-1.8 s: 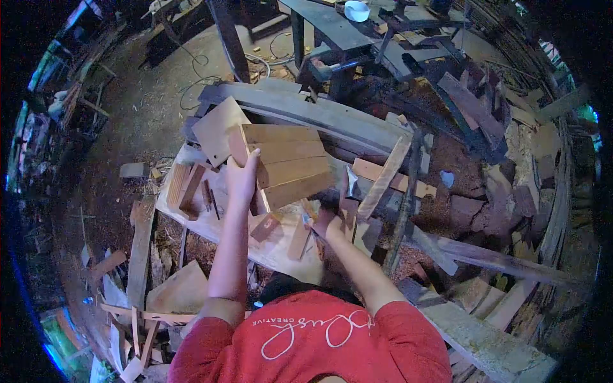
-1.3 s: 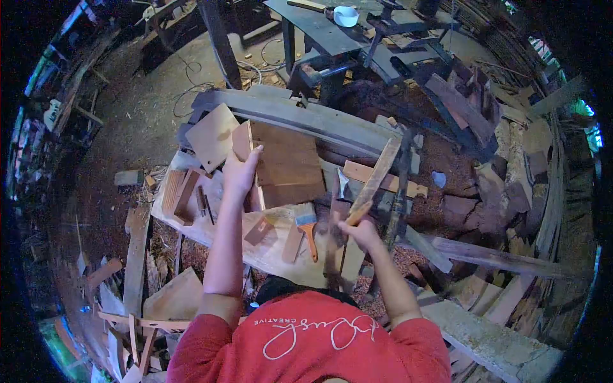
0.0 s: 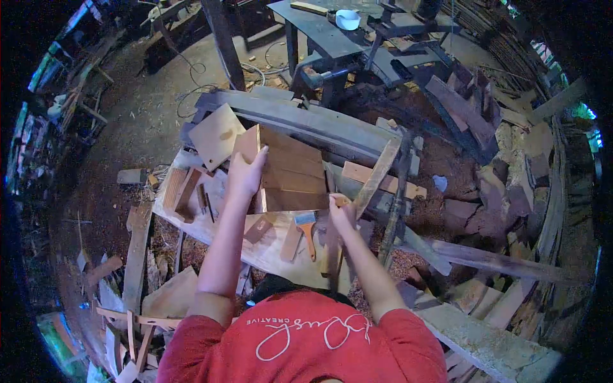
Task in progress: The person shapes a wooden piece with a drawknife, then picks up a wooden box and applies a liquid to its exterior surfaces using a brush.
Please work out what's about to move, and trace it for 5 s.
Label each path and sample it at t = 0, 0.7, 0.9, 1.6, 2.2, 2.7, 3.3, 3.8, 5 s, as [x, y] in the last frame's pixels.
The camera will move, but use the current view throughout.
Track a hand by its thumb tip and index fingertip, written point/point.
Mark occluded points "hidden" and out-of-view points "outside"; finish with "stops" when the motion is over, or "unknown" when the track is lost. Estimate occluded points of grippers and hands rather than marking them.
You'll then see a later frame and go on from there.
tapered wooden slat box: [284, 170] [283, 176] [284, 180] [279, 180] [276, 181] [278, 183] [277, 186] [278, 181] [281, 175]
wide paintbrush with wooden handle: [337, 201] [342, 195] [336, 185] [337, 171] [292, 143] [337, 152] [300, 158] [308, 165] [309, 192]
left hand: [264, 151]/[246, 157] [269, 160]/[250, 160] [267, 163]/[250, 163] [253, 162]/[246, 165] [256, 164]/[246, 165] [250, 172]/[243, 171] [255, 170]/[245, 170] [264, 165]/[249, 166] [267, 163]/[250, 161]
right hand: [330, 198]/[332, 197] [339, 191]/[337, 189] [328, 180]/[330, 175] [332, 165]/[332, 166] [294, 136]/[289, 134] [334, 146]/[335, 146] [308, 154]/[304, 151] [299, 161]/[300, 154] [310, 187]/[304, 182]

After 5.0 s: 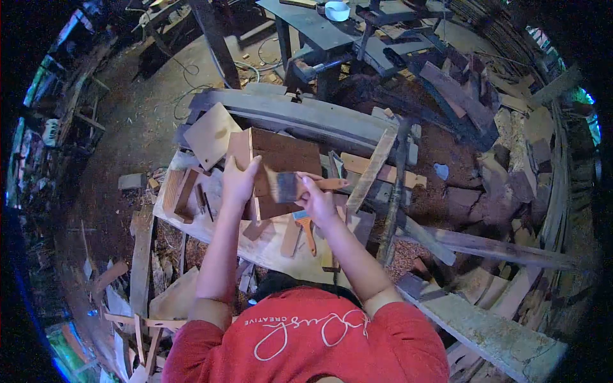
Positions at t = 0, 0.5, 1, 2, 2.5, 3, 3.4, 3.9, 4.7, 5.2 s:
wide paintbrush with wooden handle: [303, 186] [331, 197] [318, 193] [327, 178] [321, 167] [325, 171] [317, 156] [328, 159] [322, 153] [296, 139]
left hand: [258, 159]/[242, 158] [256, 160]/[240, 161] [265, 157]/[243, 157] [265, 152]/[247, 153] [258, 157]/[241, 161] [249, 158]/[234, 161] stops
right hand: [303, 181]/[297, 175] [325, 195]/[324, 193] [319, 190]/[312, 185] [330, 172]/[325, 169] [313, 166]/[313, 168] [325, 163]/[322, 162] [310, 155]/[312, 154] [329, 151]/[326, 152] [323, 147]/[322, 149] [288, 138]/[288, 138]

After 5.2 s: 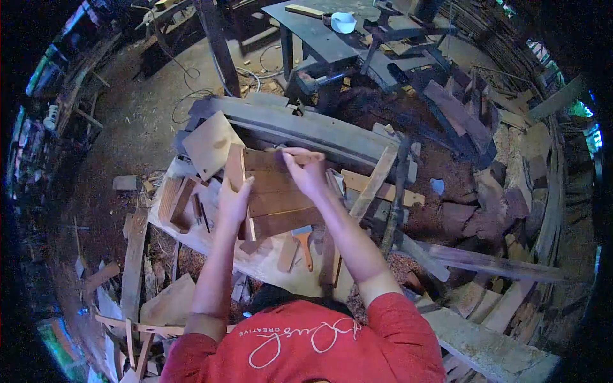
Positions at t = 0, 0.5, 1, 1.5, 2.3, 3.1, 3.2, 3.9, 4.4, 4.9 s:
tapered wooden slat box: [273, 191] [273, 192] [276, 194] [282, 189] [280, 185] [282, 185] [282, 184] [284, 190] [288, 179] [293, 191]
wide paintbrush with wooden handle: [299, 158] [338, 181] [307, 181] [340, 194] [341, 197] [344, 220] [339, 218] [321, 215] [316, 213] [347, 202]
left hand: [249, 178]/[242, 177] [254, 181]/[241, 183] [263, 173]/[246, 173] [267, 174]/[246, 173] [265, 168]/[240, 168] [267, 169]/[246, 170] [269, 167]/[247, 169] [263, 163]/[258, 170] [275, 163]/[268, 170] [275, 166]/[269, 171]
right hand: [291, 156]/[291, 156] [339, 174]/[337, 174] [310, 174]/[304, 167] [331, 191]/[331, 190] [332, 196]/[334, 193] [340, 215]/[340, 215] [333, 215]/[335, 213] [324, 209]/[318, 203] [311, 206]/[305, 199] [340, 198]/[338, 197]

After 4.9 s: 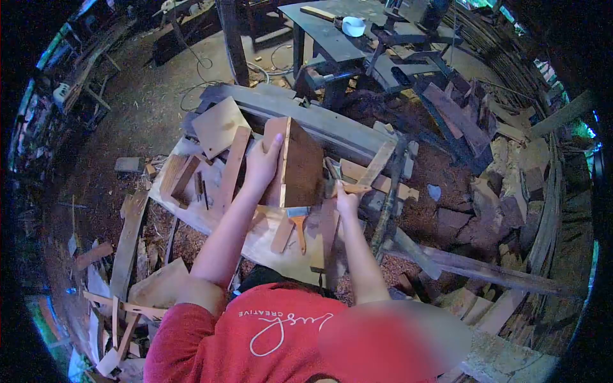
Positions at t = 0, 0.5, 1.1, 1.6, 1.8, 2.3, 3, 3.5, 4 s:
wide paintbrush with wooden handle: [344, 188] [328, 166] [338, 166] [332, 154] [324, 149] [344, 172] [336, 153] [339, 148] [336, 173]
left hand: [280, 137]/[274, 144] [287, 140]/[283, 143] [297, 139]/[288, 147] [297, 136]/[289, 141] [300, 142]/[294, 142] [287, 136]/[281, 142] [288, 136]/[280, 144] [298, 133]/[287, 142] [277, 134]/[271, 145]
right hand: [338, 182]/[335, 182] [334, 161]/[330, 153] [332, 161]/[333, 161] [351, 153]/[339, 145] [346, 151]/[337, 141] [337, 165]/[337, 165] [341, 148]/[337, 143] [337, 140]/[335, 137] [338, 167]/[336, 169]

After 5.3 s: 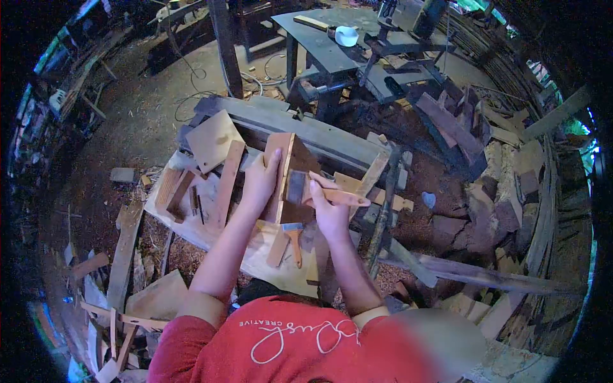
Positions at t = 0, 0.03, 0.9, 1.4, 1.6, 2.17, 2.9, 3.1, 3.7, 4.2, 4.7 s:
tapered wooden slat box: [288, 172] [288, 173] [291, 174] [281, 177] [284, 178] [282, 176] [284, 177] [280, 180] [275, 181] [274, 185] [271, 185]
wide paintbrush with wooden handle: [316, 191] [316, 191] [314, 206] [326, 214] [328, 216] [314, 205] [309, 201] [312, 198] [306, 181] [319, 188] [294, 158]
left hand: [278, 152]/[270, 162] [278, 151]/[270, 163] [278, 148]/[272, 157] [261, 150]/[259, 160] [263, 151]/[260, 165] [260, 151]/[260, 162] [265, 153]/[262, 165] [257, 156]/[258, 166] [249, 154]/[250, 167] [240, 159]/[248, 166] [241, 158]/[249, 166]
right hand: [315, 184]/[314, 176] [316, 185]/[314, 176] [311, 201]/[309, 194] [327, 207]/[321, 203] [321, 211]/[321, 209] [318, 200]/[311, 195] [311, 195]/[307, 191] [318, 191]/[310, 187] [297, 177]/[299, 173] [323, 183]/[319, 181] [287, 158]/[286, 152]

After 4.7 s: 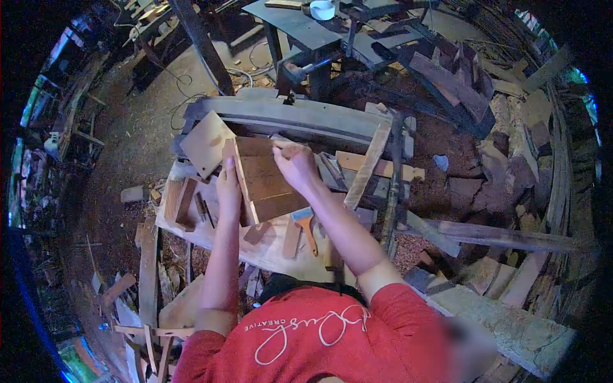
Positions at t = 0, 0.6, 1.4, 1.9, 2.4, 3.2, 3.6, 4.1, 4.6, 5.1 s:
tapered wooden slat box: [266, 180] [269, 179] [269, 180] [266, 183] [268, 181] [267, 173] [276, 169] [274, 170] [277, 167] [269, 167]
wide paintbrush with wooden handle: [284, 147] [330, 153] [326, 165] [284, 169] [323, 179] [311, 190] [327, 189] [327, 189] [313, 170] [333, 171]
left hand: [229, 159]/[241, 165] [226, 162]/[238, 164] [226, 162]/[236, 165] [225, 164]/[239, 168] [229, 165]/[237, 178] [236, 154]/[241, 166] [244, 146]/[248, 156] [236, 149]/[240, 158] [243, 144]/[245, 156] [231, 147]/[239, 159]
right hand: [277, 149]/[276, 142] [323, 147]/[323, 147] [327, 158]/[326, 158] [274, 171]/[273, 159] [323, 172]/[319, 171] [315, 185]/[307, 179] [316, 186]/[320, 175] [328, 181]/[323, 177] [303, 165]/[305, 156] [333, 164]/[329, 167]

